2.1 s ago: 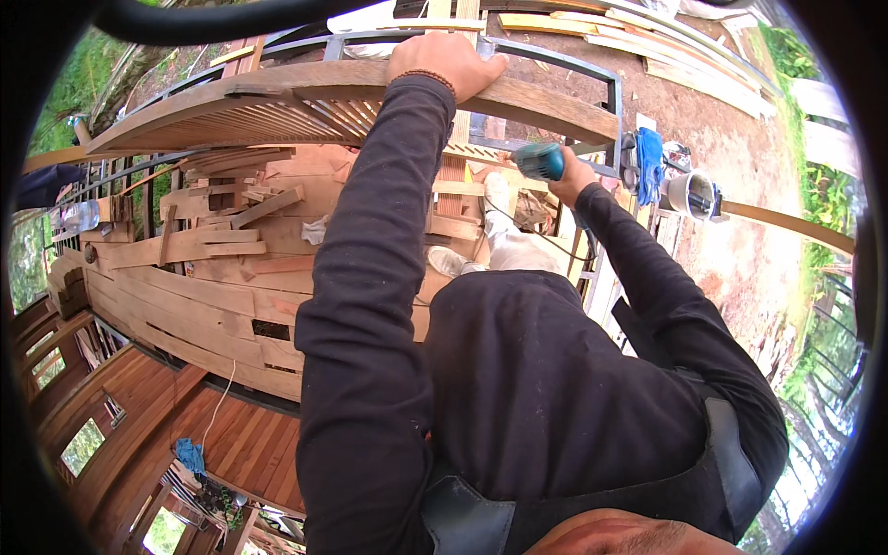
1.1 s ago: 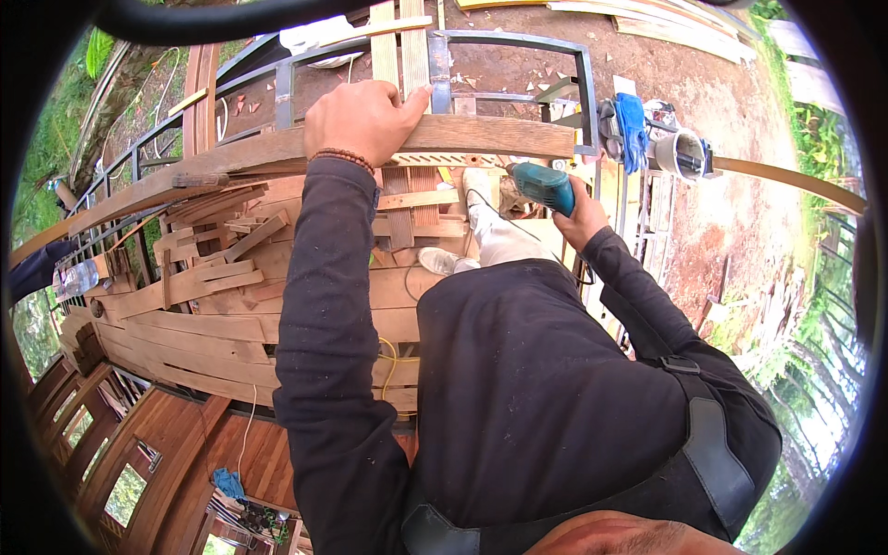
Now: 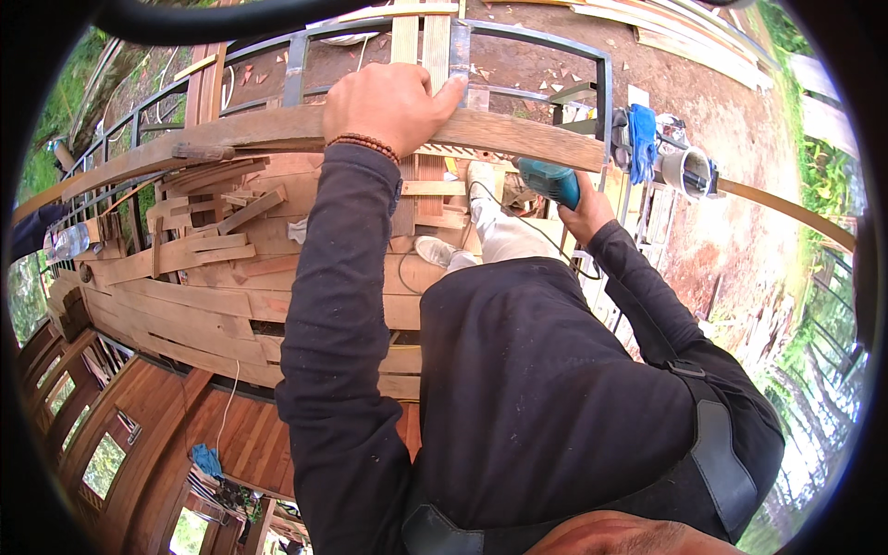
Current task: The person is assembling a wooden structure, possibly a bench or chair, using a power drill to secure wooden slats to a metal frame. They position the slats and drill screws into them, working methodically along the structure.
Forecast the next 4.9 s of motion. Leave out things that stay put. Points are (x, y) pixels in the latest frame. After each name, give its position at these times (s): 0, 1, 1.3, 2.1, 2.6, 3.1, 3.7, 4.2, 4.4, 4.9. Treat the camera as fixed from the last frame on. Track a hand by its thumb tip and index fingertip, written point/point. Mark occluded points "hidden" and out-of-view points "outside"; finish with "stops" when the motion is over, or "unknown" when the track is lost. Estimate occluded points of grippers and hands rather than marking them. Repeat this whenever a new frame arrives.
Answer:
teal corded power drill: (549, 180) (547, 180) (545, 179) (529, 165) (538, 161) (552, 191) (524, 203) (531, 195) (538, 189) (543, 178)
right hand: (562, 205)/(571, 166) (560, 205)/(569, 166) (560, 203)/(566, 163) (553, 181)/(546, 153) (557, 181)/(557, 145) (560, 221)/(573, 184) (549, 236)/(536, 197) (558, 223)/(548, 184) (562, 217)/(554, 178) (571, 205)/(557, 167)

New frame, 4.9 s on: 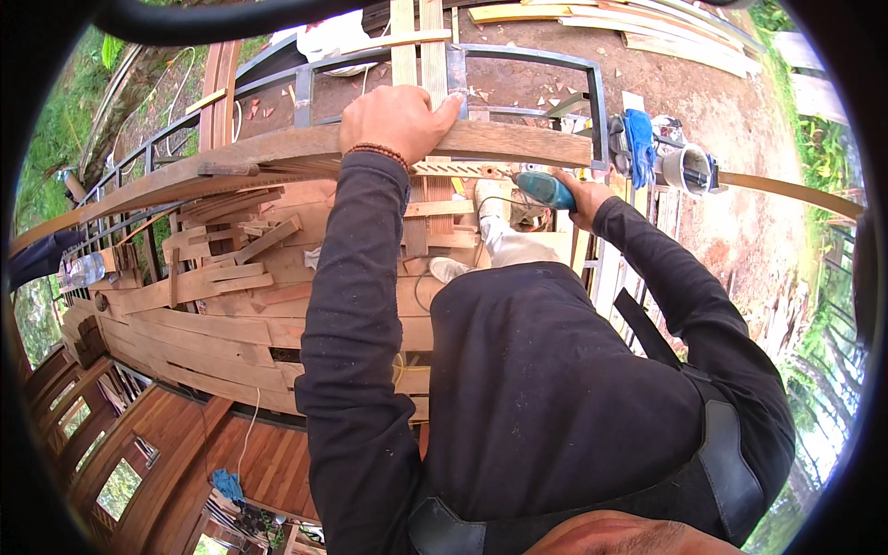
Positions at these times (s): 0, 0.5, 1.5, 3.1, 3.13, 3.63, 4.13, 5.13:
right hand: (573, 211)/(557, 176) (572, 209)/(558, 173) (573, 199)/(581, 169) (571, 228)/(564, 189) (571, 228)/(564, 190) (568, 226)/(560, 189) (567, 226)/(554, 189) (568, 192)/(560, 169)

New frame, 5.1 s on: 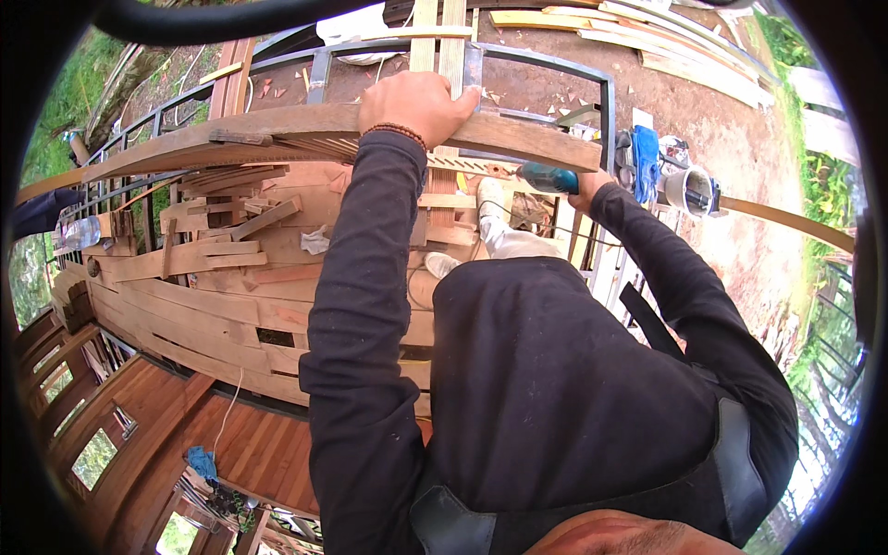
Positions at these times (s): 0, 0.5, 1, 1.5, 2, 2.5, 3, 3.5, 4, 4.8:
teal corded power drill: (548, 178) (536, 203) (526, 208) (524, 206) (528, 201) (545, 179) (546, 177) (543, 172) (554, 178) (550, 178)
right hand: (572, 196)/(567, 172) (564, 227)/(551, 192) (553, 232)/(535, 203) (538, 229)/(529, 199) (556, 224)/(532, 190) (578, 186)/(563, 171) (575, 184)/(576, 182) (581, 171)/(571, 156) (580, 192)/(572, 160) (578, 198)/(570, 171)

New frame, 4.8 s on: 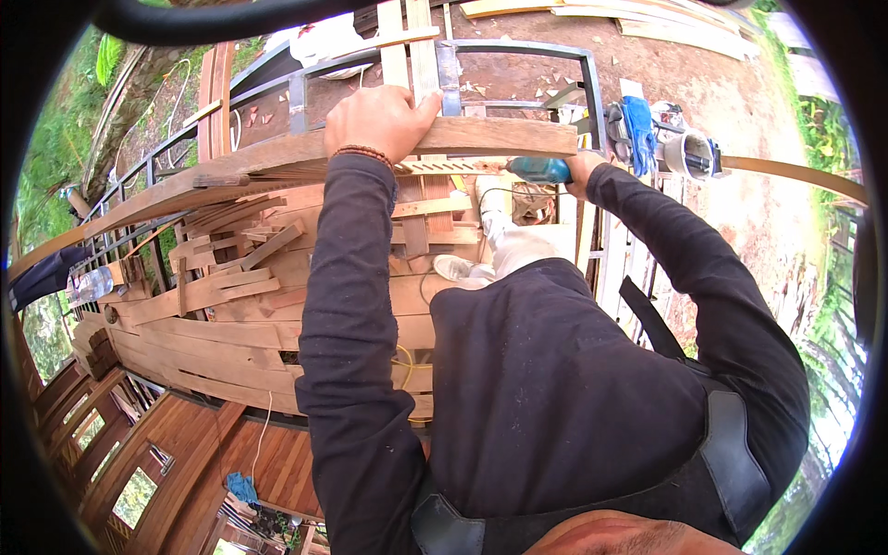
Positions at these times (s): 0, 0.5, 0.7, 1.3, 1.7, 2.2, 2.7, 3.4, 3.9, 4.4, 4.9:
teal corded power drill: (540, 168) (535, 165) (532, 174) (528, 175) (541, 170) (537, 169) (531, 179) (533, 171) (521, 166) (533, 180) (534, 164)
right hand: (571, 183)/(558, 157) (570, 168)/(561, 149) (562, 185)/(545, 163) (561, 190)/(547, 166) (570, 186)/(558, 163) (561, 187)/(555, 163) (559, 197)/(544, 167) (554, 189)/(549, 167) (544, 174)/(541, 159) (550, 199)/(550, 170) (551, 181)/(554, 159)

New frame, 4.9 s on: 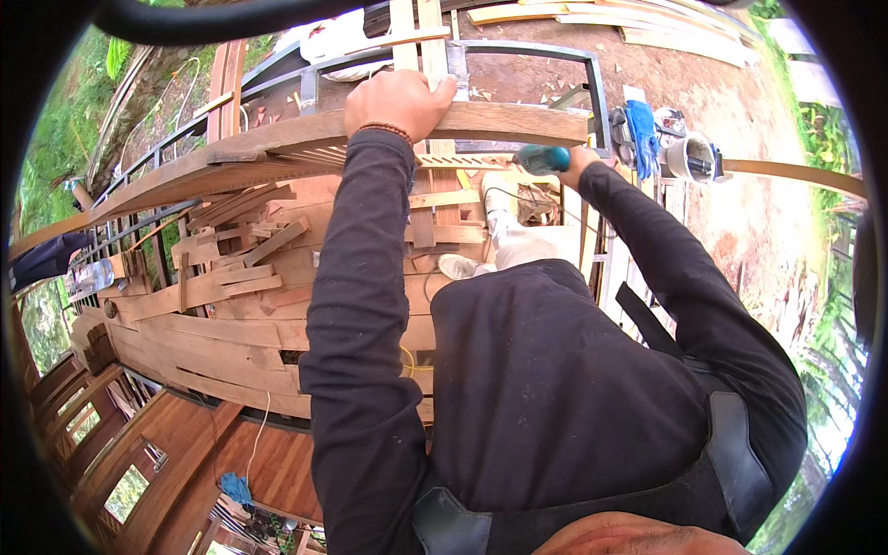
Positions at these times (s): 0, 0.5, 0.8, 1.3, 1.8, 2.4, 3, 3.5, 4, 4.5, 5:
teal corded power drill: (542, 158) (539, 160) (532, 159) (558, 161) (616, 209) (526, 164) (499, 155) (493, 154) (504, 166) (509, 166) (512, 169)
louvered wooden panel: (296, 151) (296, 154) (297, 153) (294, 155) (286, 161) (292, 159) (316, 160) (331, 161) (328, 177) (323, 160) (324, 159)
left hand: (448, 82)/(418, 95) (450, 83)/(418, 96) (449, 83)/(417, 94) (449, 81)/(419, 93) (445, 75)/(415, 85) (425, 45)/(400, 52) unknown
right hand: (559, 175)/(562, 154) (556, 173)/(561, 157) (553, 174)/(546, 150) (576, 188)/(565, 154) (606, 235)/(625, 200) (544, 201)/(528, 162) (521, 186)/(505, 160) (511, 177)/(494, 156) (524, 188)/(509, 171) (528, 186)/(514, 168) (525, 191)/(517, 170)

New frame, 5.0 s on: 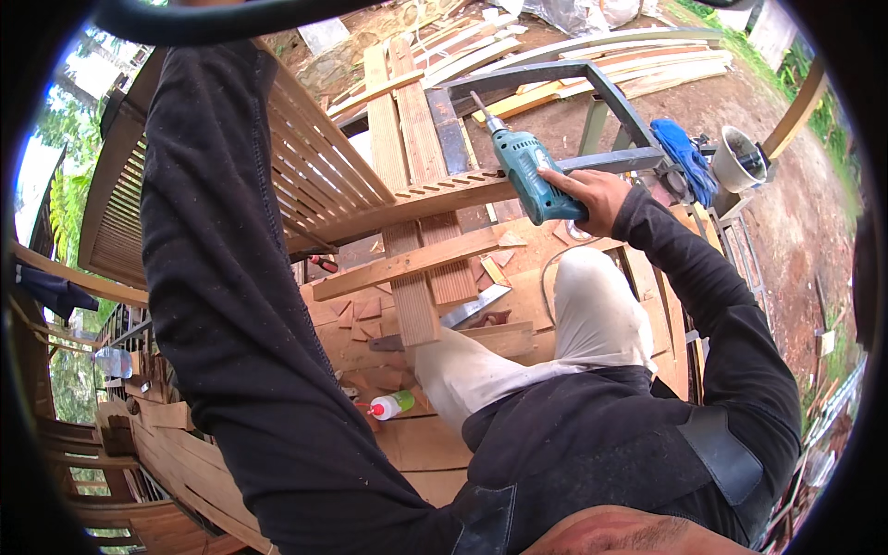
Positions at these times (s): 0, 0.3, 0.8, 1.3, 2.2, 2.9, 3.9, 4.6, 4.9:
teal corded power drill: (533, 175) (531, 174) (529, 177) (640, 142) (615, 119) (590, 128) (570, 179) (579, 161) (560, 132)
louvered wooden panel: (222, 160) (226, 158) (220, 161) (248, 104) (146, 75) (138, 92) (140, 109) (143, 130) (152, 135)
left hand: outside outside outside outside outside/(268, 22) outside/(276, 20) outside/(289, 10) outside outside
right hand: (567, 214)/(539, 169) (569, 212)/(537, 169) (568, 213)/(541, 179) (663, 185)/(663, 137) (669, 148)/(634, 101) (645, 150)/(602, 101) (630, 208)/(580, 149) (627, 182)/(580, 133) (604, 150)/(565, 108)

